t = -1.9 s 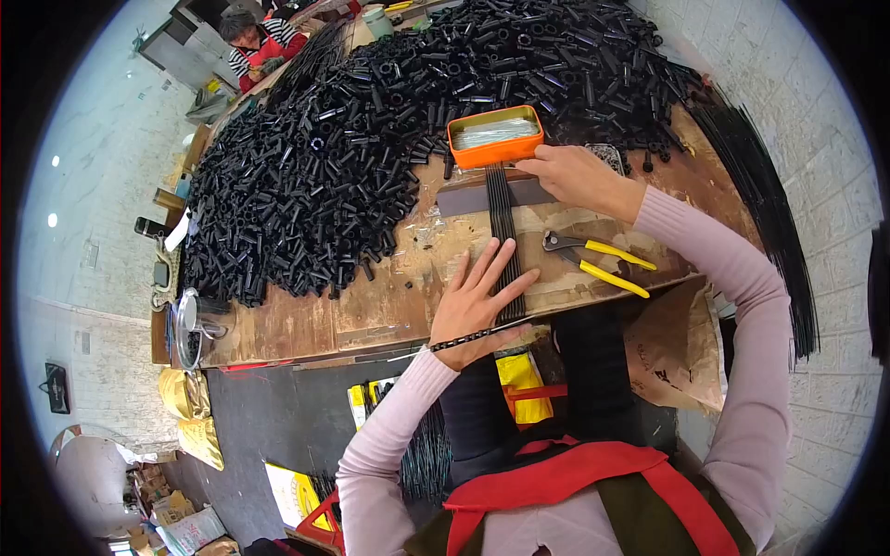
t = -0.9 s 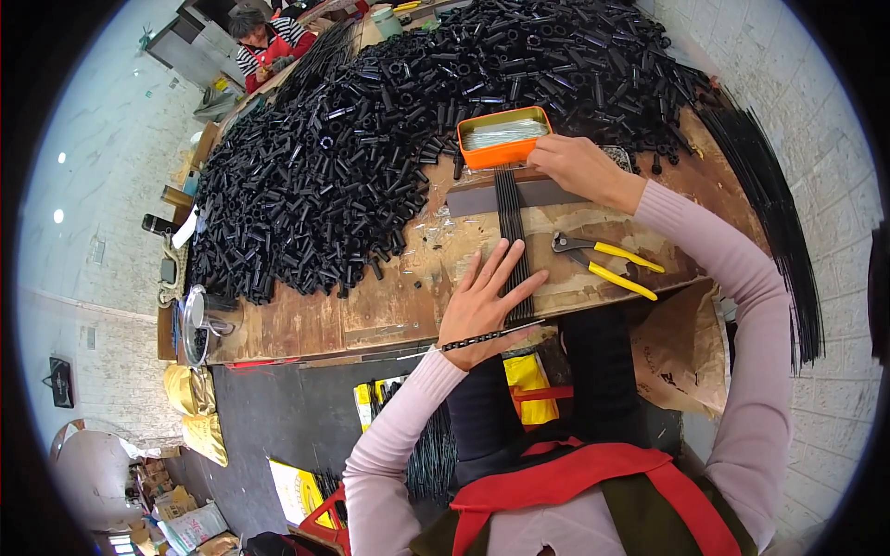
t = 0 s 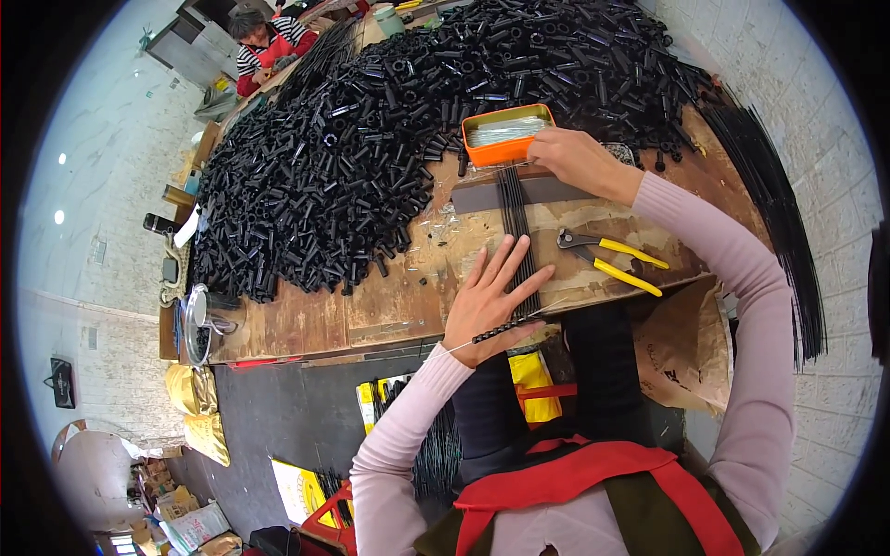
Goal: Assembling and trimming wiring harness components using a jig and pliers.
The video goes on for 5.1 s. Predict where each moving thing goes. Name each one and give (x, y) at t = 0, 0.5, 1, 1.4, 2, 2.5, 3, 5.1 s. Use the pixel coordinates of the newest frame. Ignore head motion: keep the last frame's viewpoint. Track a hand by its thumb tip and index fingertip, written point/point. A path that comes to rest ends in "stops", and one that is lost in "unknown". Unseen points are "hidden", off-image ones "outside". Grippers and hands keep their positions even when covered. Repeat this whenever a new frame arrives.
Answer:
bundle of black metal ribs: hidden (518, 238) (524, 243) (520, 295) (521, 305) (520, 305) (521, 305) (652, 366)
right hand: (543, 160)/(538, 157) (502, 123)/(505, 118) (516, 125)/(518, 126) (546, 164)/(532, 163) (553, 178)/(534, 173) (549, 176)/(529, 171) (539, 174)/(525, 172) outside/(652, 118)

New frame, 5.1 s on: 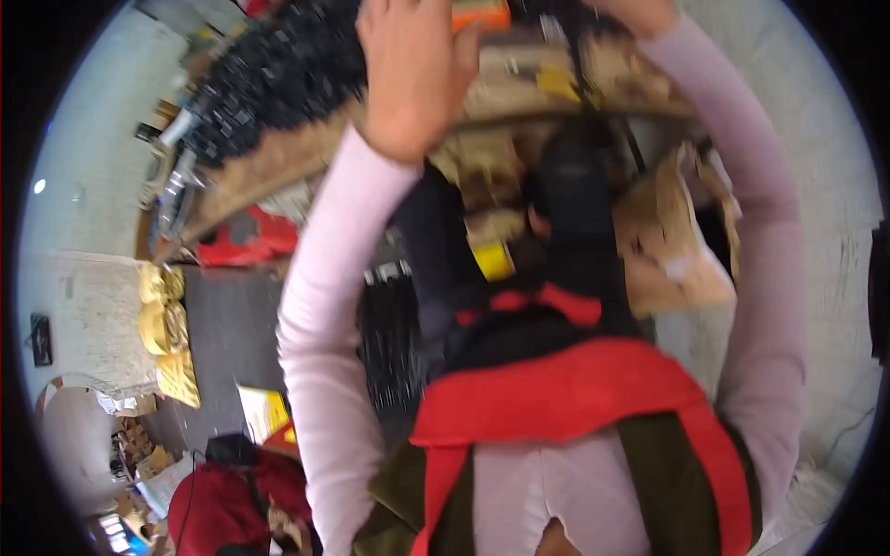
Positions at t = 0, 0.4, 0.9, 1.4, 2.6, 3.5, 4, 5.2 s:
bundle of black metal ribs: (581, 76) (524, 109) (514, 154) (504, 151) (505, 150) (517, 234) (516, 262) (518, 274)
wide black plastic sleeve: hidden hidden hidden hidden (404, 46) (566, 120) (418, 212) (438, 189)
left hand: (483, 20)/outside (518, 220)/(518, 212) (470, 185)/(477, 181) (401, 6)/(387, 8) (407, 55)/(396, 49) (593, 130)/(605, 115) (438, 194)/(444, 192) (456, 171)/(471, 168)
right hand: outside (504, 128)/(496, 160) (508, 158)/(501, 158) (497, 160)/(496, 162) (492, 144)/(490, 148) (498, 173)/(487, 187) (496, 231)/(493, 231) (489, 228)/(489, 230)

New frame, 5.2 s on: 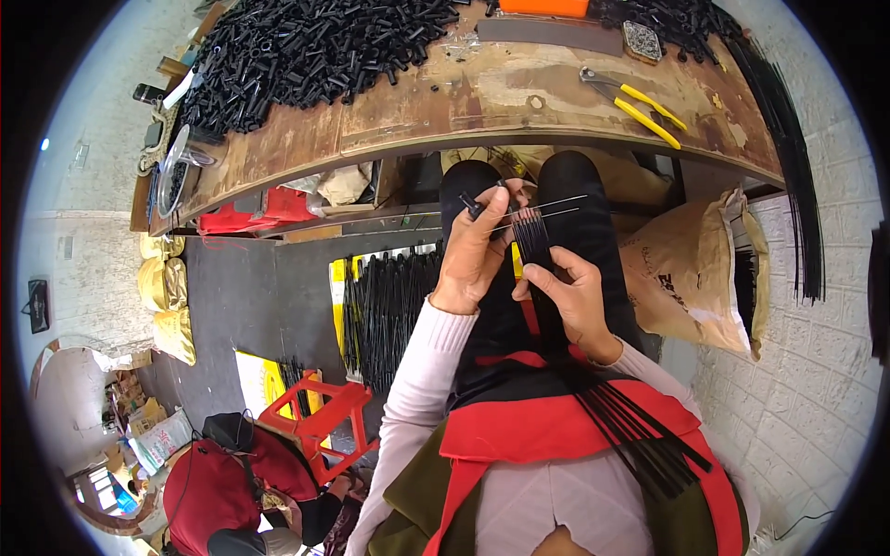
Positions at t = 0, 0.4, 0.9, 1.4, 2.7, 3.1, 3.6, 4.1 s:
bundle of black metal ribs: (552, 327) (554, 331) (555, 334) (542, 308) (557, 338) stops
wide black plastic sleeve: (473, 207) (455, 216) (466, 223) hidden (457, 235) (458, 237) (468, 235) (468, 236)
left hand: (498, 190)/(515, 185) (488, 202)/(500, 196) (502, 212)/(509, 210) (486, 213)/(489, 210) (507, 227)/(490, 198) (506, 231)/(497, 199) (504, 226)/(510, 207) (497, 225)/(518, 217)
right hand: (528, 268)/(527, 268) (534, 269)/(530, 264) (533, 274)/(529, 266) (524, 267)/(522, 264) (528, 263)/(524, 257) (532, 257)/(526, 250) (533, 252)/(523, 248) (535, 250)/(525, 247)

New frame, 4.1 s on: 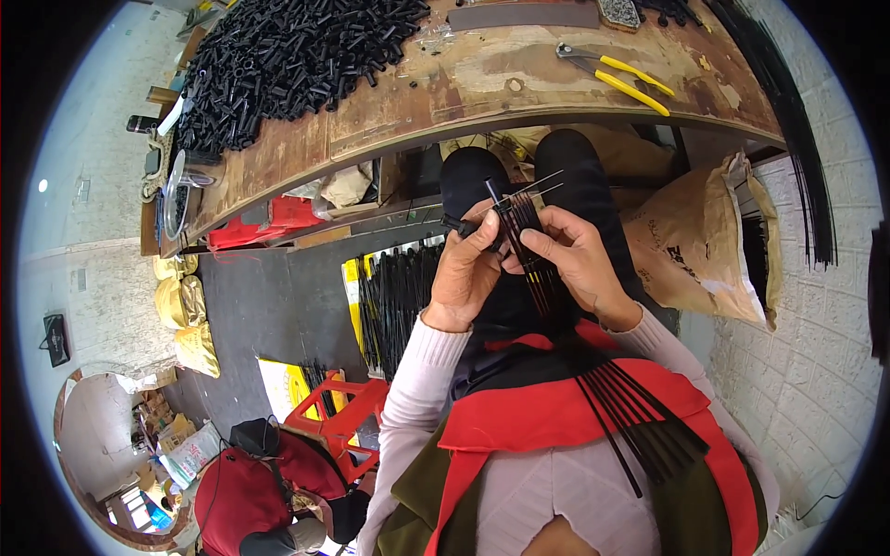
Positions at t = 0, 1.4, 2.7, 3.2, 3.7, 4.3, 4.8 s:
wide black plastic sleeve: (460, 227) (484, 184) (473, 171) (474, 172) (474, 168) (478, 179) (473, 181)
narrow black plastic tube: (494, 193) (497, 214) (494, 203) (494, 206) (493, 200) (495, 206) (489, 209)
thin silver wire: (533, 183) (525, 192) (523, 190) (520, 191) (521, 187) (520, 189) (513, 191)
left hand: (487, 213)/(509, 202) (485, 204)/(514, 170) (485, 183)/(474, 159) (487, 184)/(476, 170) (479, 182)/(475, 163) (480, 194)/(486, 171) (493, 228)/(452, 168)
right hand: (527, 234)/(518, 232) (525, 242)/(504, 229) (520, 241)/(499, 219) stops

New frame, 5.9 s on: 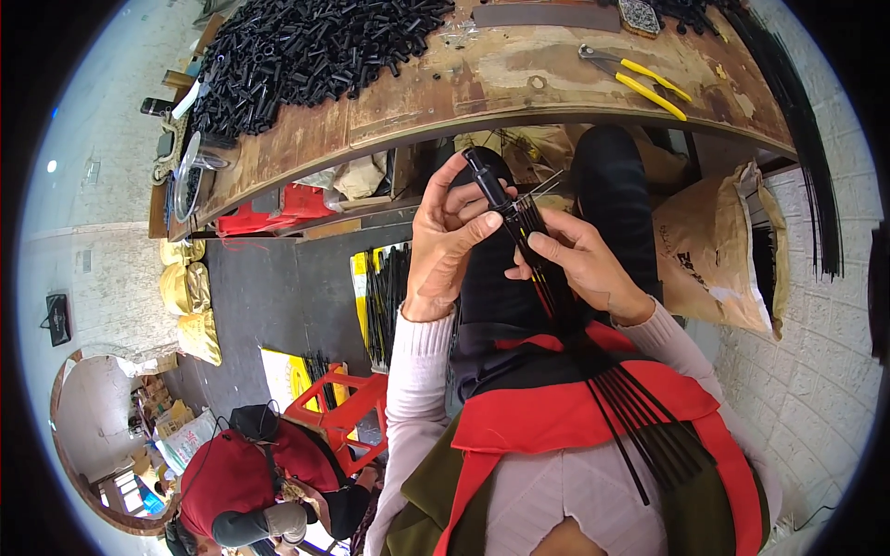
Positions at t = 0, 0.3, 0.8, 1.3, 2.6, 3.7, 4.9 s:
bundle of black metal ribs: (567, 320) (567, 320) (561, 321) (517, 249) (473, 208) (458, 176) (456, 184)
wide black plastic sleeve: (487, 181) (490, 179) (489, 175) (483, 166) (452, 150) (469, 123) (474, 134)
thin silver wire: (540, 188) (536, 185) (533, 187) (536, 181) (505, 166) stops
left hand: (500, 217)/(466, 157) (500, 218)/(478, 155) (500, 219)/(485, 162) (498, 224)/(486, 197) (479, 196)/(472, 164) (515, 184)/(493, 165) (514, 185)/(504, 164)
right hand: (533, 235)/(512, 225) (532, 236)/(509, 227) (531, 239)/(510, 230) (526, 235)/(504, 217) (508, 214)/(505, 210) (520, 204)/(512, 190) (512, 199)/(510, 185)

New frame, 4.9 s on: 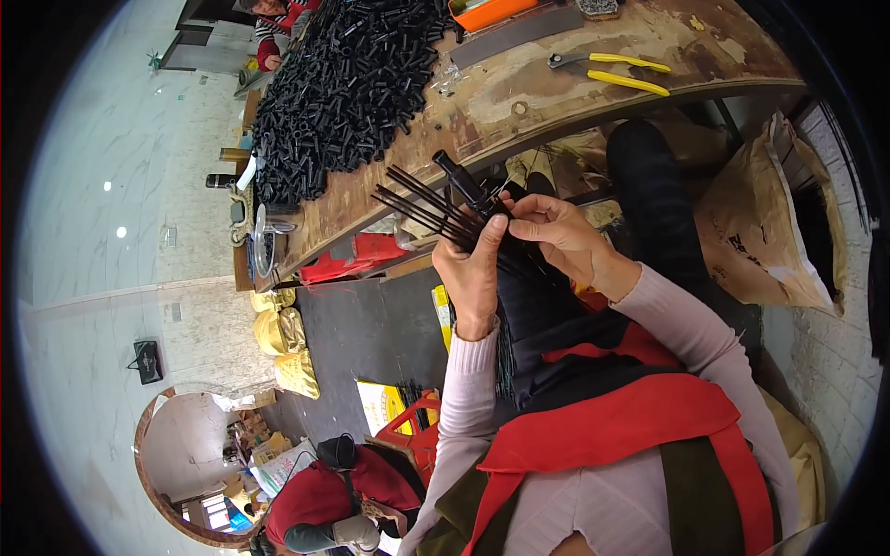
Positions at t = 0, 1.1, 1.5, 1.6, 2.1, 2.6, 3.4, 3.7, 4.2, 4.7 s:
bundle of black metal ribs: (459, 225) (450, 247) (453, 236) (455, 236) (465, 229) (516, 198) (487, 237) (490, 242) (497, 243) (526, 265)
yellow-handled cutting pliers: (606, 68) (606, 68) (606, 68) (606, 68) (606, 68) (604, 74) (600, 245) (607, 265) (599, 240) (619, 293)
wide black plastic sleeve: (460, 181) (451, 209) (452, 201) (453, 201) (460, 197) (519, 176) (492, 209) (494, 214) (505, 217) (540, 234)
thin silver wire: (496, 193) (495, 216) (498, 218) (501, 211) (505, 207) (516, 217) (537, 234) (538, 240) hidden hidden
left hand: (504, 216)/(496, 198) (511, 229)/(509, 216) (507, 230)/(514, 216) (501, 229)/(506, 217) (508, 225)/(519, 216) (551, 211)/(557, 200) (540, 244)/(553, 218) (543, 258)/(558, 224) (545, 261)/(563, 216) (572, 276)/(584, 227)
right hand: (515, 226)/(512, 214) (519, 237)/(516, 227) (518, 240)/(518, 237) (514, 237)/(507, 233) (519, 235)/(497, 228) (625, 100)/(626, 66) (629, 256)/(588, 220) (650, 258)/(598, 224) (625, 240)/(573, 206) (627, 331)/(611, 290)

